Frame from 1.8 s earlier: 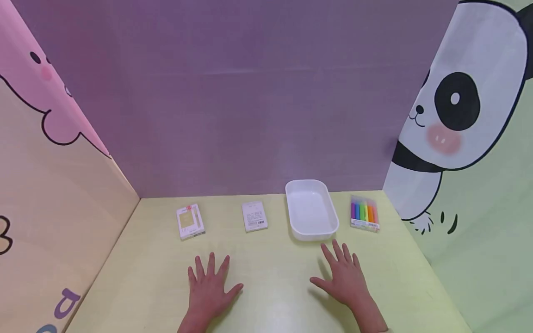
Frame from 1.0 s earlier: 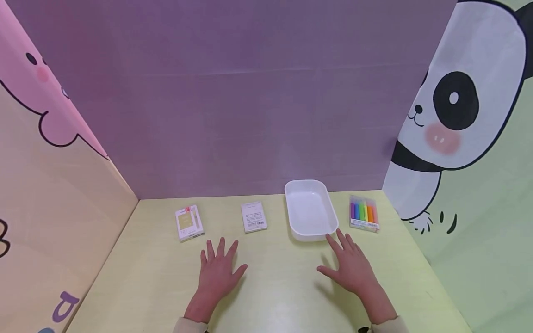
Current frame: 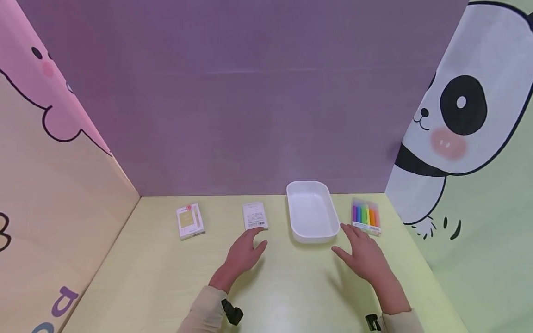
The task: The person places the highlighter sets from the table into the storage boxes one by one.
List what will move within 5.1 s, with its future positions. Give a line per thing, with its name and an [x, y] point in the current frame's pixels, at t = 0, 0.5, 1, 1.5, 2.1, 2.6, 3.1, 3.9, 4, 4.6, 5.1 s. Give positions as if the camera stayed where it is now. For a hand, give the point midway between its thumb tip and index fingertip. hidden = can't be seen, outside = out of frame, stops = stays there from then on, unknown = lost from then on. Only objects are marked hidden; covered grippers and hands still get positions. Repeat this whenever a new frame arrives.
left hand: [258, 233] [264, 229] [269, 225] [274, 215] [280, 209] [281, 205] stops
right hand: [328, 234] [333, 225] [338, 221] [339, 221] [339, 224] [338, 225] [338, 225] [339, 218] [339, 217] [347, 208] [354, 207]

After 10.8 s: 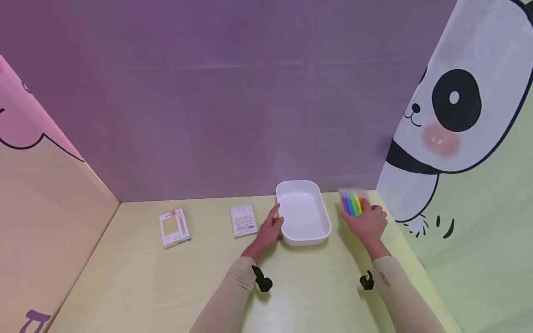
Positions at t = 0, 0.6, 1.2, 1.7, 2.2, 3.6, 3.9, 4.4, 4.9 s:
clear pack of rainbow highlighters: [355, 206] [354, 205] [351, 203] [347, 202] [343, 199] [331, 199] [329, 199] [325, 199] [322, 198]
right hand: [343, 205] [344, 203] [341, 202] [337, 201] [333, 199] [321, 200] [319, 199] [316, 200] [313, 199]

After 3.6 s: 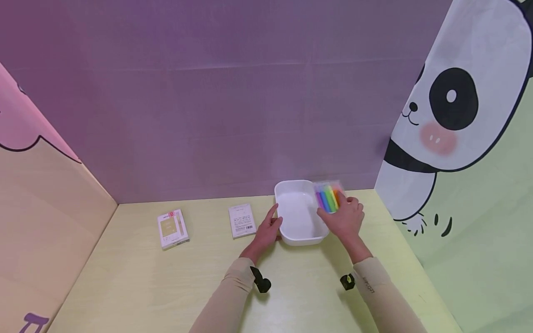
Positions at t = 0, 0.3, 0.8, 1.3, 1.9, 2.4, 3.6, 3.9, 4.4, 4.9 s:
clear pack of rainbow highlighters: [330, 199] [327, 199] [324, 199] [320, 198] [316, 198] [313, 197] [301, 198] [299, 199] [299, 218] [299, 218]
right hand: [320, 199] [317, 199] [314, 199] [311, 199] [307, 198] [304, 198] [292, 199] [291, 199] [293, 203] [300, 206]

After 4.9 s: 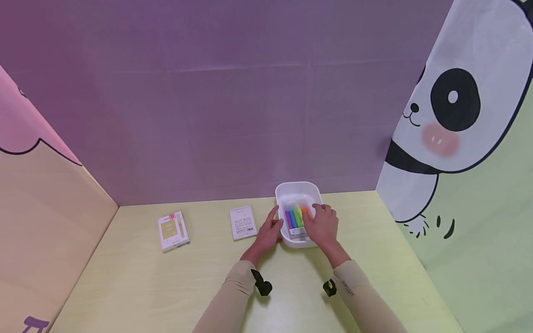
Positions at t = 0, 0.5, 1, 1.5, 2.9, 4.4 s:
right hand: [301, 208] [309, 207] stops

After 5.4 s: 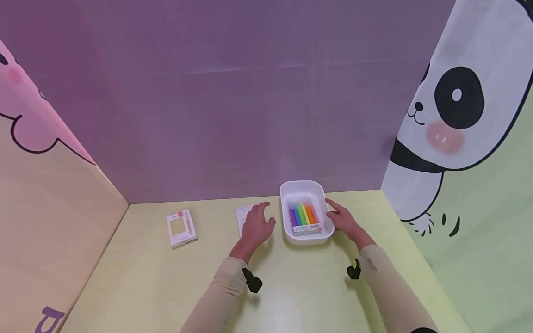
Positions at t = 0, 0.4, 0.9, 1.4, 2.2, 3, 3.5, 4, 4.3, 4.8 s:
left hand: [263, 208] [260, 211] [256, 214] [251, 218] [249, 219] [247, 222] [241, 223] stops

